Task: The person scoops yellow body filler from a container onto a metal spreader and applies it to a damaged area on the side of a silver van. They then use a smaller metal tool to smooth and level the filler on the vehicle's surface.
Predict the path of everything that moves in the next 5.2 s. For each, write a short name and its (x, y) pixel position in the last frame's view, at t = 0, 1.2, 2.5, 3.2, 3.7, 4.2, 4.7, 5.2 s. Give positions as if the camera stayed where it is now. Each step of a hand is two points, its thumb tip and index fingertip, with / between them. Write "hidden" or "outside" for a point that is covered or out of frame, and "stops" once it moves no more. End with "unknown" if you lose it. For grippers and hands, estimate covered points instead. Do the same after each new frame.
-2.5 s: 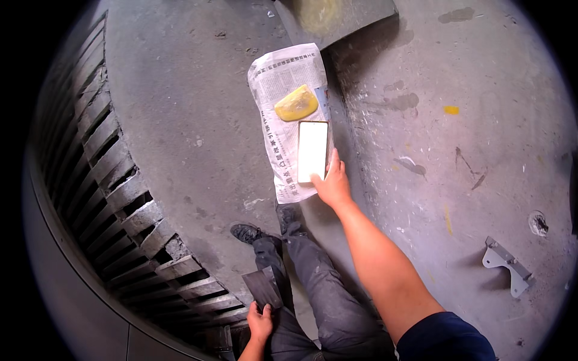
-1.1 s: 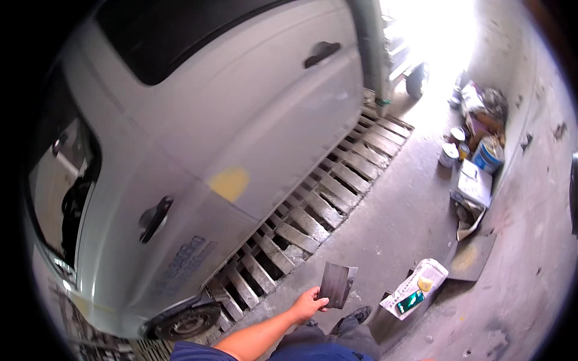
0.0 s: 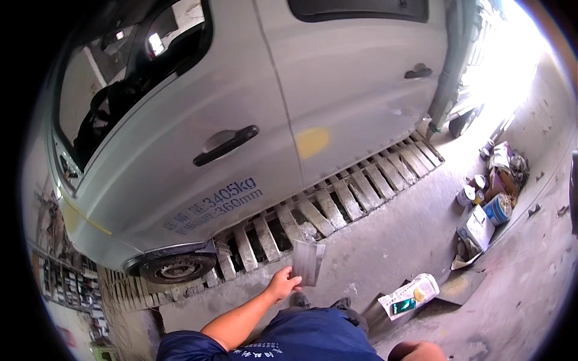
dark metal spreader: (304, 264) (440, 184) (489, 135) (494, 129) (498, 127) (496, 122) (493, 113) (495, 116)
grey metal spreader: (320, 257) (458, 187) (494, 145) (505, 137) (501, 126) (499, 132) (500, 120) (499, 119)
left hand: (300, 277)/(302, 273) (432, 190)/(435, 186) (490, 138)/(490, 134) (494, 131)/(495, 129) (498, 127)/(498, 127) (494, 120)/(492, 117) (490, 107)/(497, 113) (493, 113)/(496, 118)
right hand: outside (454, 191)/(452, 191) (493, 152)/(496, 142) (509, 137)/(508, 138) (502, 128)/(500, 131) (500, 131)/(499, 134) (501, 120)/(498, 117) (500, 117)/(496, 116)

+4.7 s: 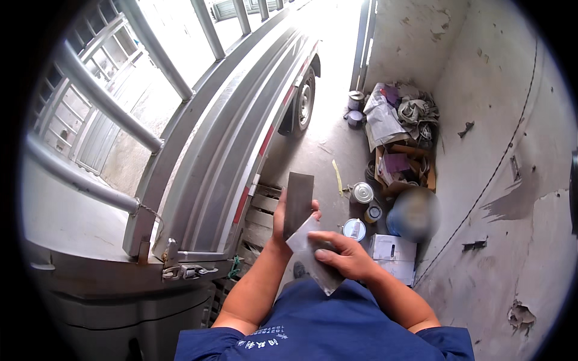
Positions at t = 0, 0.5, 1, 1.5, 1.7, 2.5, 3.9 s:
dark metal spreader: (299, 202) (309, 199) (317, 210) (302, 188) (303, 186) (323, 219) (294, 239)
grey metal spreader: (315, 255) (313, 248) (354, 203) (320, 247) (321, 246) (350, 205) (353, 222)
left hand: (284, 187)/(309, 191) (298, 195)/(314, 201) (311, 208)/(299, 184) (295, 196)/(289, 172) (295, 199)/(290, 175) (311, 215)/(314, 194) (291, 222)/(292, 220)
right hand: (318, 255)/(310, 235) (316, 238)/(306, 227) (353, 189)/(344, 177) (324, 236)/(314, 221) (325, 236)/(314, 221) (353, 190)/(349, 174) (358, 210)/(357, 217)

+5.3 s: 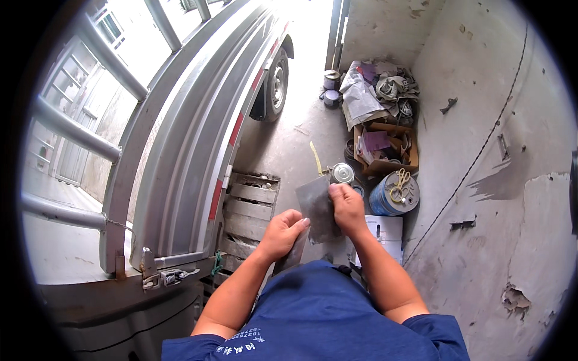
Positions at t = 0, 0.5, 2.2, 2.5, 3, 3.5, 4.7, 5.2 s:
dark metal spreader: (291, 254) (290, 259) (299, 234) (295, 231) (288, 225) (285, 222) (294, 224) (287, 224)
grey metal spreader: (319, 209) (332, 188) (338, 218) (335, 231) (333, 236) (334, 231) (318, 233) (307, 233)
left hand: (307, 221)/(306, 224) (309, 228)/(305, 233) (292, 217)/(289, 207) (287, 214)/(285, 206) (278, 208)/(276, 201) (277, 205)/(276, 199) (296, 214)/(293, 213) (289, 213)/(288, 211)
right hand: (331, 188)/(330, 190) (333, 188)/(328, 182) (321, 221)/(317, 204) (318, 232)/(315, 214) (321, 237)/(317, 220) (319, 234)/(314, 214) (309, 247)/(307, 235) (306, 243)/(311, 235)

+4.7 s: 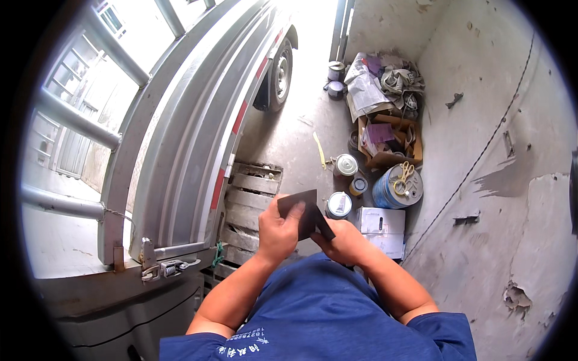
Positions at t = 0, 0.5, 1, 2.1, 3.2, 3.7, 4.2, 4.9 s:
dark metal spreader: (299, 214) (291, 214) (279, 206) (242, 198) (295, 114) (305, 75) (318, 61) (312, 65)
grey metal spreader: (323, 224) (312, 223) (328, 247) (302, 199) (324, 109) (329, 71) (340, 56) (324, 64)
left hand: (301, 203)/(298, 202) (294, 202)/(292, 200) (273, 186)/(278, 181) (236, 159)/(245, 181) (313, 103)/(312, 107) (318, 64)/(317, 69) (321, 52)/(317, 57) (304, 57)/(304, 60)
right hand: (314, 238)/(311, 225) (311, 233)/(315, 225) (328, 241)/(321, 233) (304, 198)/(315, 197) (325, 105)/(327, 108) (331, 68)/(332, 74) (343, 55)/(342, 51) (325, 63)/(326, 66)

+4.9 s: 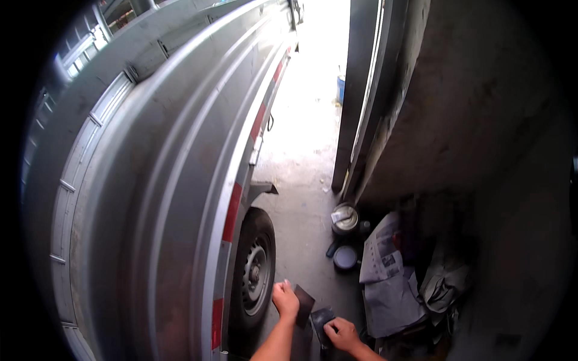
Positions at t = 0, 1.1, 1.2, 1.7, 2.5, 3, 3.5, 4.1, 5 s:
dark metal spreader: (303, 305) (312, 283) (313, 285) (312, 285) (297, 287) (292, 292) (293, 291) (292, 294) (297, 292)
grey metal spreader: (323, 327) (323, 268) (317, 270) (319, 273) (307, 274) (300, 280) (301, 279) (299, 281) (317, 276)
round metal can lid: (345, 256) (345, 256) (345, 256) (345, 256) (345, 256) (344, 256) (346, 257) (344, 257) (319, 270)
left hand: (286, 282)/(286, 287) (314, 269)/(313, 266) (315, 269)/(314, 267) (316, 271)/(314, 270) (297, 270)/(300, 270) (288, 276)/(291, 275) (289, 275)/(293, 275) (287, 277)/(290, 277) (303, 278)/(303, 281)
right hand: (326, 327)/(328, 328) (323, 269)/(326, 268) (318, 269)/(321, 270) (320, 271)/(322, 274) (330, 260)/(339, 249) (343, 268)/(338, 248) (342, 268)/(340, 249) (337, 267)/(342, 249) (323, 279)/(318, 273)

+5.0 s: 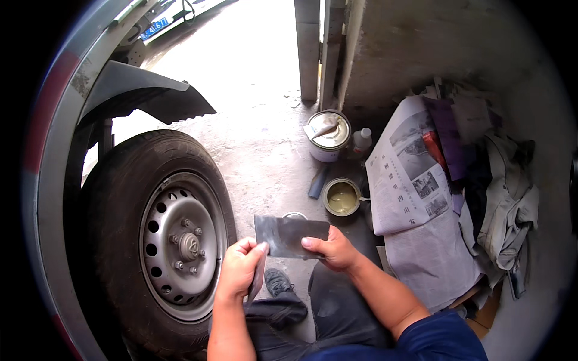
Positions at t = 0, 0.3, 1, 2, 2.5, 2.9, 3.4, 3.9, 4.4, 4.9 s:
dark metal spreader: (257, 275) (268, 284) (264, 272) (270, 271) (283, 250) (295, 239) (284, 243) (290, 230) (255, 209) (249, 219)
grey metal spreader: (291, 237) (318, 267) (337, 197) (339, 202) (356, 197) (340, 215) (321, 235) (327, 208) (346, 202) (336, 198)
left hand: (265, 245)/(265, 251) (277, 248)/(278, 255) (270, 246)/(261, 259) (272, 248)/(263, 254) (275, 239)/(276, 230) (288, 225)/(294, 211) (276, 239)/(284, 218) (276, 234)/(285, 213) (240, 214)/(241, 194) (236, 227)/(234, 204)
right hand: (304, 241)/(292, 230) (334, 267)/(322, 261) (340, 197)/(344, 195) (347, 203)/(344, 198) (368, 209)/(361, 197) (381, 236)/(369, 225) (349, 247)/(336, 247) (353, 226)/(339, 217) (351, 207)/(353, 198) (339, 199)/(340, 196)

